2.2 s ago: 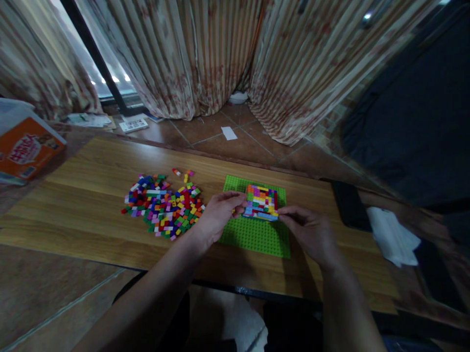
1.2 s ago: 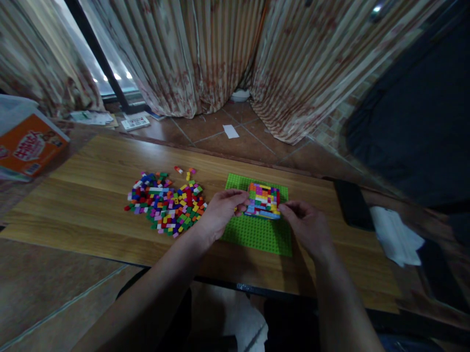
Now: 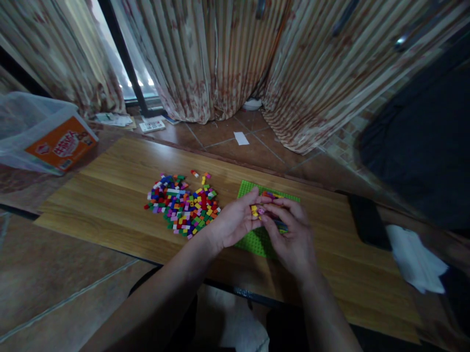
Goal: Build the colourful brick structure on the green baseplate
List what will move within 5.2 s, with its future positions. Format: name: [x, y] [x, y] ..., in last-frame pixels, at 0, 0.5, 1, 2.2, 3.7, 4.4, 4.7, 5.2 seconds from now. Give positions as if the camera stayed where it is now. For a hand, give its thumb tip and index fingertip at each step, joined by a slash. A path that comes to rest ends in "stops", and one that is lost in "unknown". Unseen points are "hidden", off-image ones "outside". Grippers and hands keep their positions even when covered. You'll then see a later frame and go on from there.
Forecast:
small pink brick: [261, 210] [280, 204] [286, 211] [276, 210] [277, 210] hidden hidden hidden
small yellow brick: [255, 214] [256, 213] [247, 212] [246, 211] [247, 211] [256, 215] [254, 216] [304, 207]
small yellow brick: [254, 208] [248, 210] [243, 212] [243, 212] [244, 213] [249, 210] [250, 212] [244, 213]
left hand: [257, 186]/[272, 201] [255, 189]/[266, 200] [259, 199]/[261, 202] [256, 200]/[260, 202] [258, 201]/[261, 203] [254, 186]/[265, 200] [258, 186]/[268, 202] [257, 197]/[263, 203]
right hand: [266, 217]/[261, 208] [285, 205]/[282, 204] [288, 212]/[284, 212] [278, 212]/[273, 212] [280, 209]/[280, 211] [263, 217]/[259, 209] [259, 219]/[254, 217] [308, 205]/[302, 200]

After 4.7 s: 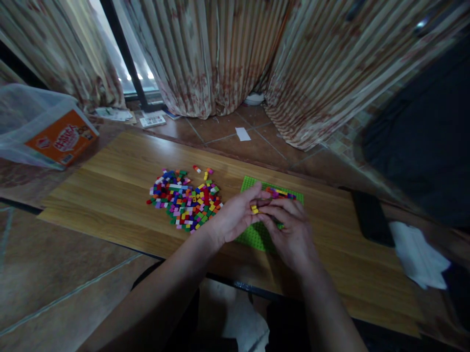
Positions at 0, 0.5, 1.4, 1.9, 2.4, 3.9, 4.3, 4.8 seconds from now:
small yellow brick: [256, 211] [308, 202] [283, 208] [281, 207] [281, 207] [292, 212] [289, 213] [288, 215]
left hand: [261, 181]/[271, 198] [260, 192]/[266, 198] [260, 194]/[265, 198] [260, 195]/[265, 198] [261, 194]/[265, 198] [266, 198]/[267, 203] stops
right hand: [262, 214]/[257, 212] [312, 200]/[305, 196] [284, 207]/[283, 206] [281, 207]/[282, 206] [280, 207]/[282, 205] [294, 213]/[291, 212] [291, 216]/[286, 214] [290, 217]/[285, 216]

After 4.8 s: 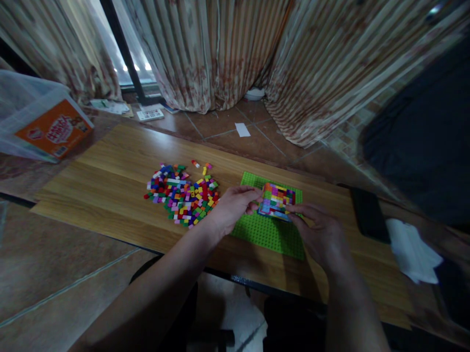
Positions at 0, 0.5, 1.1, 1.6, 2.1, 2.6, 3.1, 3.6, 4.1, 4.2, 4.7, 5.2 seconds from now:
small yellow brick: hidden hidden hidden [252, 202] [258, 204] [288, 207] [284, 209] [283, 210] hidden hidden hidden hidden
left hand: [262, 195]/[264, 199] [262, 195]/[265, 197] [260, 193]/[264, 197] [260, 173]/[275, 192] [265, 174]/[282, 191] [262, 191]/[263, 194] [265, 196]/[266, 199] [265, 196]/[267, 200] [265, 197]/[267, 201] [265, 197]/[267, 201] [265, 197]/[266, 201] [268, 198]/[269, 203]
right hand: [289, 213]/[284, 212] [299, 207]/[295, 206] [286, 207]/[290, 209] [290, 202]/[285, 203] [260, 208]/[256, 203] [291, 208]/[287, 207] [285, 211]/[284, 211] [283, 212]/[285, 210] [286, 203]/[288, 208] [282, 203]/[289, 208] [279, 204]/[286, 206] [289, 204]/[289, 206]

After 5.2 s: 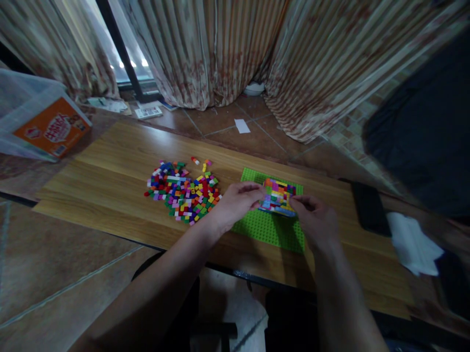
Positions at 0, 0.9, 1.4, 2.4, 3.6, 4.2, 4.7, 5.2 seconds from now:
left hand: [268, 193]/[269, 198] [286, 219]/[292, 222] [281, 217]/[288, 216] [269, 200]/[271, 203] [275, 208]/[276, 210] [277, 210]/[279, 211] [279, 217]/[284, 218] [286, 219]/[287, 222]
right hand: [289, 199]/[289, 201] [295, 203]/[291, 202] [298, 202]/[294, 203] [271, 227]/[264, 229] [285, 206]/[282, 207] [290, 204]/[286, 204] [289, 204]/[288, 204] [285, 200]/[285, 203]

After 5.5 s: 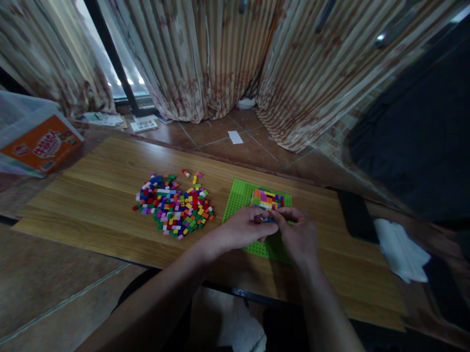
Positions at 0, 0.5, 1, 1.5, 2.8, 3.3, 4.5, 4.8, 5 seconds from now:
green baseplate with colourful brick structure: [259, 219] [259, 219] [259, 219] [259, 219] [269, 229] [247, 234] stops
left hand: [278, 228]/[273, 234] [280, 236]/[285, 230] [281, 238]/[284, 230] [277, 231]/[284, 224] [190, 169]/[192, 169] [178, 170]/[181, 169] [206, 186]/[210, 186] [231, 203]/[237, 204] [236, 204]/[243, 205]
right hand: [273, 210]/[274, 213] [276, 210]/[275, 212] [275, 215]/[275, 211] [275, 212]/[276, 206] [272, 230]/[273, 199] [252, 234]/[238, 209] [240, 202]/[243, 204] [264, 214]/[266, 212] [261, 218]/[260, 219]

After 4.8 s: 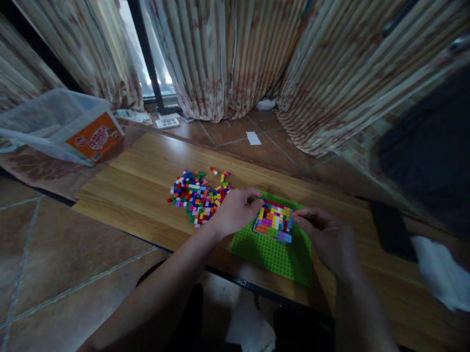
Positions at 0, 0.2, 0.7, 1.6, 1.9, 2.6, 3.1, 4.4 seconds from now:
left hand: [262, 202]/[267, 204] [267, 204]/[272, 205] [267, 204]/[272, 205] [278, 216]/[278, 201] [279, 215]/[278, 202] [281, 217]/[280, 206] [245, 179]/[249, 177] [239, 182]/[244, 182]
right hand: [296, 216]/[295, 215] [291, 221]/[289, 221] [286, 220]/[285, 223] [290, 220]/[285, 220] [289, 217]/[286, 217] [288, 217]/[289, 215] [263, 220]/[255, 220] [251, 216]/[240, 207]

